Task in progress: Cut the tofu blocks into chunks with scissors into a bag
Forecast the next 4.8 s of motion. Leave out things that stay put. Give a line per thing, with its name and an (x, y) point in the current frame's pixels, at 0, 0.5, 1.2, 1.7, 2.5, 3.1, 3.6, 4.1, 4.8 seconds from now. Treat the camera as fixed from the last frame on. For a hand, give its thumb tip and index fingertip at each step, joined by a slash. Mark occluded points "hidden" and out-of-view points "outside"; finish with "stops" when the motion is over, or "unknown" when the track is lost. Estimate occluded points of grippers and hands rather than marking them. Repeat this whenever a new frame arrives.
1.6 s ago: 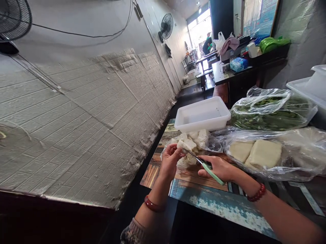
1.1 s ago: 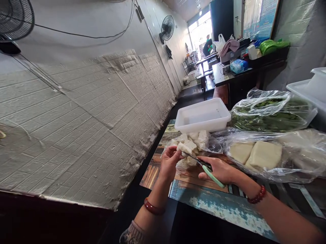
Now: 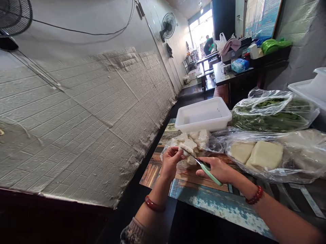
green-handled scissors: (203, 166) (202, 166) (202, 167) (201, 167) (204, 160) (199, 167) (219, 146) (220, 140) (211, 146)
small tofu piece: (182, 149) (180, 150) (179, 151) (179, 152) (174, 153) (176, 158) hidden hidden hidden
left hand: (183, 150)/(181, 150) (180, 152)/(178, 152) (179, 154)/(177, 152) (181, 155)/(177, 153) (171, 154)/(172, 149) (173, 157)/(175, 152) (173, 150)/(174, 147) (189, 160)/(186, 146) (181, 136)/(183, 137)
right hand: (197, 172)/(194, 163) (195, 170)/(200, 173) (196, 175)/(200, 174) (192, 175)/(198, 177) (194, 163)/(194, 163) (190, 170)/(199, 176) (212, 145)/(208, 144) (212, 145)/(214, 136) (215, 152)/(212, 142)

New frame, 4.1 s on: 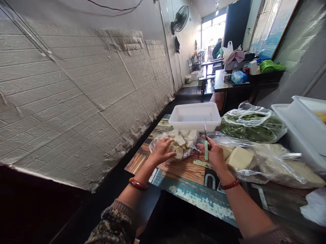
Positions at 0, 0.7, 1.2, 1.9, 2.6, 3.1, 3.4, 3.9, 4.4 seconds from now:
green-handled scissors: (206, 141) (197, 145) (214, 137) (218, 136) (215, 138) (217, 138) (219, 137) (244, 139) (290, 191)
left hand: (176, 154)/(175, 141) (172, 131)/(173, 133) (176, 135)/(177, 135) (177, 160)/(179, 145) (175, 151)/(173, 137) (176, 150)/(174, 139) (182, 166)/(186, 160) (194, 174)/(196, 171) (236, 156)/(230, 155)
right hand: (198, 143)/(201, 137) (199, 151)/(198, 142) (206, 140)/(209, 133) (209, 138)/(213, 133) (208, 140)/(211, 133) (208, 139)/(213, 133) (208, 139)/(215, 132) (234, 142)/(241, 133) (285, 192)/(273, 175)

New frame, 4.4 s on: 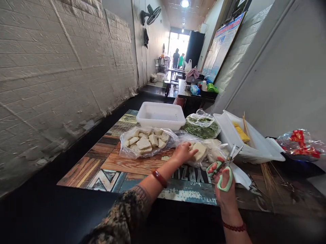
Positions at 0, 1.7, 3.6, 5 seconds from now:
green-handled scissors: (226, 167) hidden (175, 148) (170, 157)
white tofu block: (199, 151) (173, 161) (148, 138) (157, 137)
clear bag of tofu slabs: (196, 152) (195, 160) stops
left hand: (196, 150)/(192, 150) (174, 158)/(176, 153) (142, 142)/(143, 138) (147, 141)/(147, 136)

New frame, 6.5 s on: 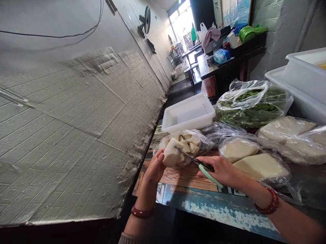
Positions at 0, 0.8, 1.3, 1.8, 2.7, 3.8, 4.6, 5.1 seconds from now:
white tofu block: (172, 153) (173, 158) (180, 160) (179, 157) (180, 155) (173, 156) (175, 155) (177, 155)
left hand: (165, 155)/(170, 149) (172, 154)/(174, 149) (181, 157)/(184, 152) (180, 153)/(183, 150) (182, 151)/(184, 150) (171, 151)/(177, 145) (178, 155)/(179, 148) (180, 155)/(182, 148)
right hand: (197, 174)/(195, 169) (200, 180)/(194, 166) (199, 179)/(194, 159) (197, 171)/(192, 163) (197, 169)/(196, 168) (198, 175)/(193, 158) (200, 181)/(193, 161) (201, 182)/(193, 162)

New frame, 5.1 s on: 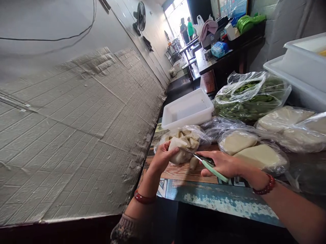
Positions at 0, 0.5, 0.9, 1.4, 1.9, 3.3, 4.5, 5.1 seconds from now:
green-handled scissors: (205, 162) (204, 160) (202, 157) (203, 159) (204, 160) (204, 157) (203, 154) (202, 159)
left hand: (179, 150)/(182, 143) (179, 148)/(181, 144) (175, 144)/(180, 142) (177, 144)/(181, 141) (180, 146)/(184, 144) (185, 146)/(187, 144) (169, 142)/(175, 140) (165, 144)/(174, 145)
right hand: (201, 174)/(192, 156) (198, 166)/(193, 158) (198, 163)/(193, 155) (198, 169)/(193, 152) (198, 169)/(193, 152) (197, 164)/(194, 151) (198, 160)/(194, 149) (196, 166)/(193, 153)

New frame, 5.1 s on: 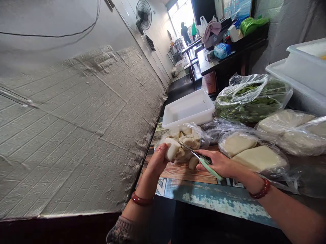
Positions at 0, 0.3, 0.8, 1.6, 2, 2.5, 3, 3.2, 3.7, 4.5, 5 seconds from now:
white tofu block: (172, 149) (171, 146) (175, 145) (178, 146) (177, 146) (176, 145) (178, 144) stops
left hand: (166, 143)/(174, 144) (170, 145)/(173, 141) (175, 147)/(179, 141) (179, 148)/(182, 144) (177, 147)/(181, 144) (173, 144)/(179, 141) (175, 144)/(180, 141) (177, 145)/(181, 143) (180, 147)/(183, 144) stops
right hand: (196, 165)/(193, 153) (197, 166)/(193, 152) (198, 173)/(193, 152) (198, 172)/(193, 153) (196, 167)/(191, 157) (197, 165)/(192, 156) (198, 173)/(192, 154) (198, 173)/(192, 152) (197, 168)/(192, 155) (195, 161)/(191, 156) (193, 162)/(190, 152)

